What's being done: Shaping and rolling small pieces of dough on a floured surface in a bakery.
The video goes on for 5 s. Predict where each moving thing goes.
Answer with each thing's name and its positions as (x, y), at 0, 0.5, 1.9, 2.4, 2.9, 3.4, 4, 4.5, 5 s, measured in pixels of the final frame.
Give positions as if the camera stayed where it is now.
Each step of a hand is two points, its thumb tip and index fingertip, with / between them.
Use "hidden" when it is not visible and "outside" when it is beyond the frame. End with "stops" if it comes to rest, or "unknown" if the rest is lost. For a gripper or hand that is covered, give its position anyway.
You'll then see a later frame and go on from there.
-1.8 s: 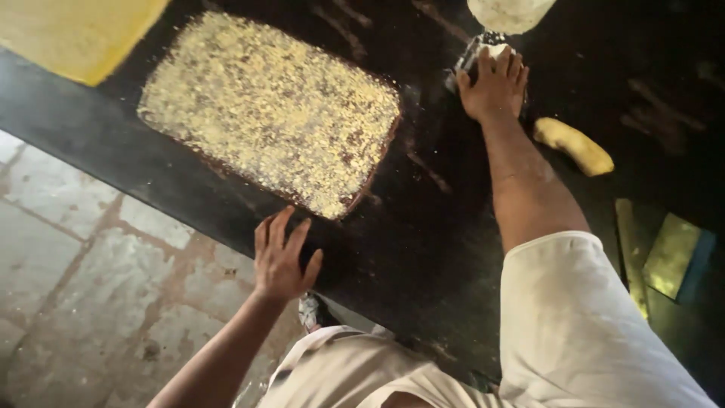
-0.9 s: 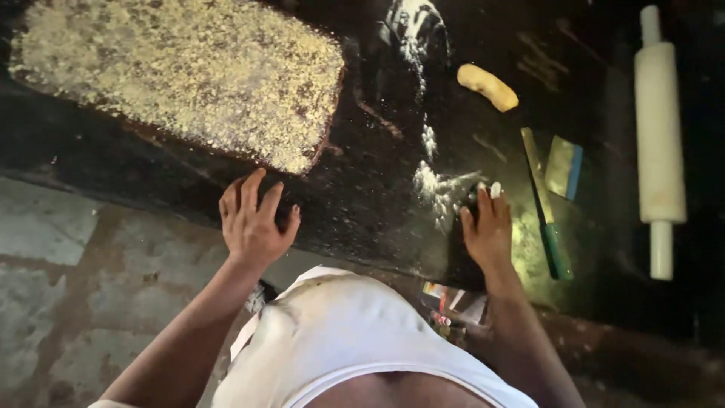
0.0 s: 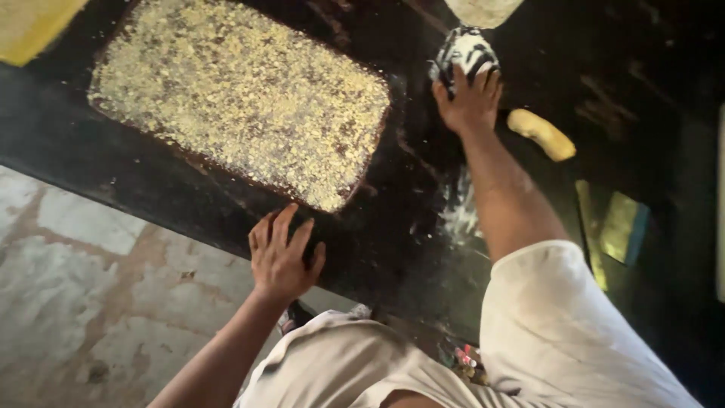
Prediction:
small piece of yellow dough: (543, 133) (543, 133) (543, 133) (537, 133) (589, 136) (520, 234) (505, 234) (504, 224) (503, 225)
right hand: (436, 83)/(459, 61) (445, 70)/(479, 59) (499, 196)/(529, 179) (503, 127)/(521, 101) (600, 123)/(593, 127) (513, 217)/(515, 205) (539, 218)/(534, 215) (528, 218)/(552, 202) (582, 166)/(596, 145)

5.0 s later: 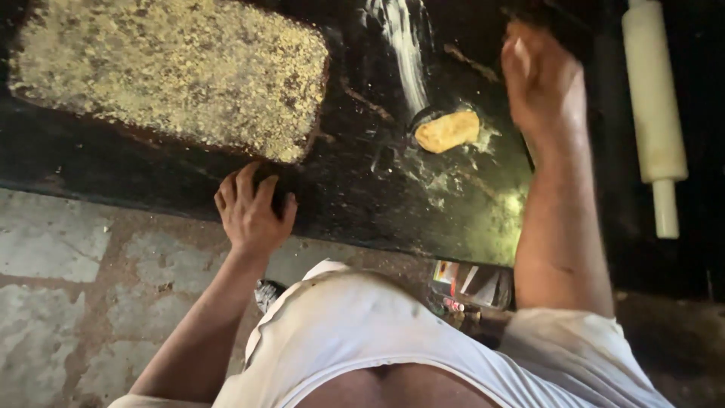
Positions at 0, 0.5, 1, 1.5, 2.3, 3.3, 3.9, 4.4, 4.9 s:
small piece of yellow dough: (447, 130) (438, 137) (447, 135) (445, 137) (465, 130) (480, 123) (433, 167) (429, 166) (435, 166)
left hand: (288, 196)/(272, 178) (291, 198)/(275, 179) (294, 198)/(277, 176) (296, 200)/(279, 181) (297, 198)/(281, 179) (298, 199)/(280, 180) (297, 196)/(280, 176) (297, 193)/(284, 174) (398, 166)/(400, 147)
right hand: (498, 54)/(508, 37) (436, 92)/(451, 75) (418, 111)/(432, 84) (462, 130)/(474, 114) (549, 18)/outside (513, 109)/(528, 94) (498, 82)/(500, 65) (429, 113)/(430, 96) (463, 170)/(471, 153)

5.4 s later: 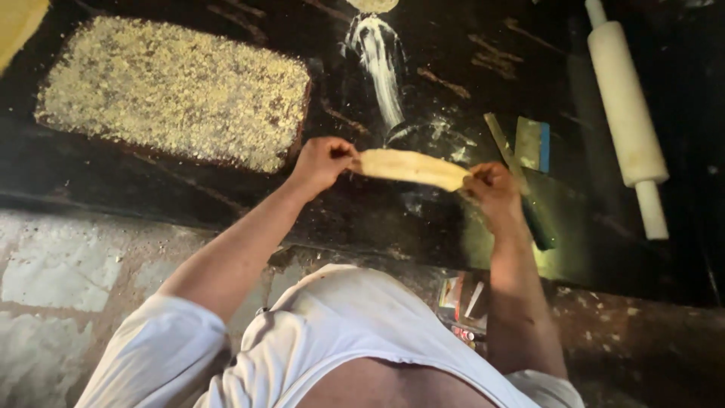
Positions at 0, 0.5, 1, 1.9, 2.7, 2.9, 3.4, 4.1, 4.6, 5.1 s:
small piece of yellow dough: (412, 168) (387, 164) (398, 176) (392, 181) (395, 171) (395, 165) (395, 168) (389, 182) (390, 171) (393, 185)
left hand: (353, 158)/(354, 154) (384, 185)/(392, 180) (396, 137)/(402, 132) (394, 137)/(393, 129) (393, 233)/(390, 184) (393, 227)/(390, 175) (392, 225)/(388, 178) (411, 145)/(402, 125) (405, 116)/(397, 140) (380, 243)/(375, 206)
right hand: (466, 179)/(471, 170) (404, 179)/(399, 167) (426, 138)/(412, 137) (404, 135)/(406, 130) (386, 220)/(395, 187) (384, 215)/(395, 178) (387, 217)/(395, 182) (392, 149)/(397, 133) (410, 136)/(405, 149) (395, 239)/(406, 200)

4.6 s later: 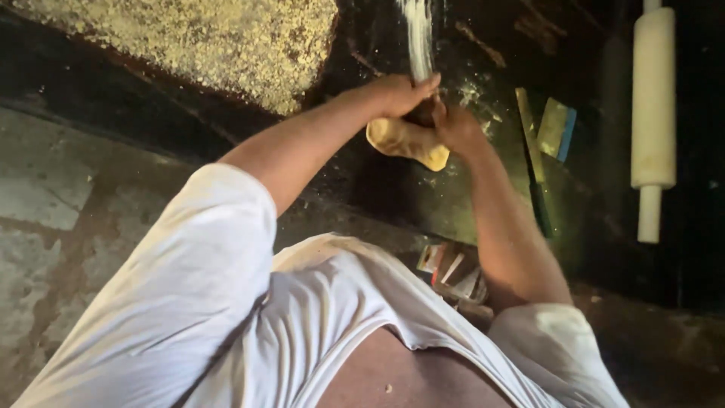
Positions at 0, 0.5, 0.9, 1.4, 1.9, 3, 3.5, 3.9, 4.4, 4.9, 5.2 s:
small piece of yellow dough: (408, 142) (411, 160) (418, 160) (420, 145) (423, 130) (412, 119) (414, 161) (420, 171) (425, 143) (430, 120) (393, 151)
left hand: (435, 80)/(417, 105) (387, 221)/(387, 179) (415, 211)/(416, 157) (441, 86)/(427, 45) (427, 181)/(422, 124) (379, 115)/(380, 92) (375, 145)/(382, 135) (421, 181)/(422, 145) (438, 143)/(423, 118) (427, 112)/(414, 79) (413, 164)/(405, 130)
right hand: (434, 104)/(425, 117) (403, 218)/(423, 178) (417, 195)/(426, 162) (426, 80)/(448, 54) (417, 169)/(434, 128) (435, 131)/(446, 116) (457, 166)/(461, 156) (423, 177)/(425, 153) (423, 134)/(423, 111) (417, 127)/(429, 99) (418, 170)/(413, 137)

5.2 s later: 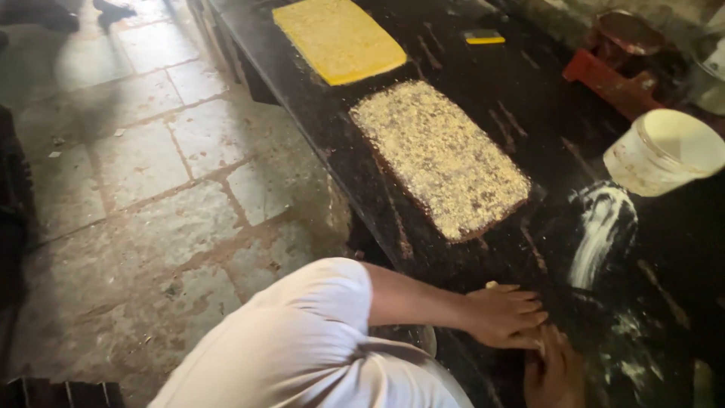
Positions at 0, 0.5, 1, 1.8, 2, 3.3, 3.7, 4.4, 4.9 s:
small piece of yellow dough: (521, 323) (511, 332) (571, 326) (548, 333) (546, 330) (557, 335) (554, 335) (572, 345) (548, 337)
left hand: (536, 345)/(543, 314) (500, 348)/(527, 326) (559, 316)/(570, 313) (595, 311)/(598, 291) (582, 305)/(587, 282) (540, 282)/(548, 278) (526, 262)/(531, 262) (603, 318)/(606, 321) (568, 303)/(590, 290)
right hand: (537, 359)/(549, 325) (523, 359)/(539, 336) (568, 350)/(576, 343) (589, 302)/(627, 292) (576, 302)/(602, 289) (603, 369)/(614, 363) (619, 396)/(635, 392) (611, 346)/(604, 334) (579, 316)/(599, 304)

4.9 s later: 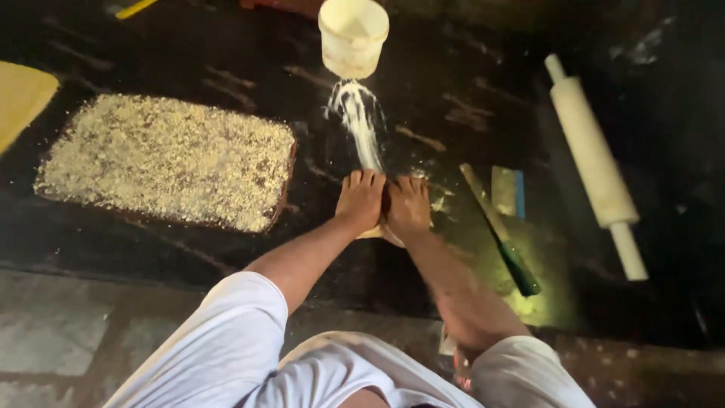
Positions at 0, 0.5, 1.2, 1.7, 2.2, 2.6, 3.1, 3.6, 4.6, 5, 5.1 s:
small piece of yellow dough: (382, 230) (379, 214) (383, 207) (384, 211) (381, 220) (383, 231) (389, 219) (380, 227) (386, 214) (386, 202) (382, 186)
left hand: (376, 194)/(379, 173) (387, 237)/(378, 224) (377, 271)/(378, 217) (380, 268)/(377, 225) (399, 181)/(389, 156) (402, 195)/(389, 179) (391, 201)/(380, 201) (374, 278)/(370, 239) (394, 220)/(384, 180) (395, 205)/(384, 173) (394, 184)/(382, 154)
right hand: (385, 200)/(389, 180) (381, 237)/(388, 222) (372, 262)/(385, 219) (379, 265)/(384, 226) (378, 189)/(384, 170) (381, 198)/(385, 189) (391, 207)/(395, 199) (396, 272)/(396, 247) (383, 215)/(393, 184) (384, 201)/(392, 174) (383, 184)/(390, 157)

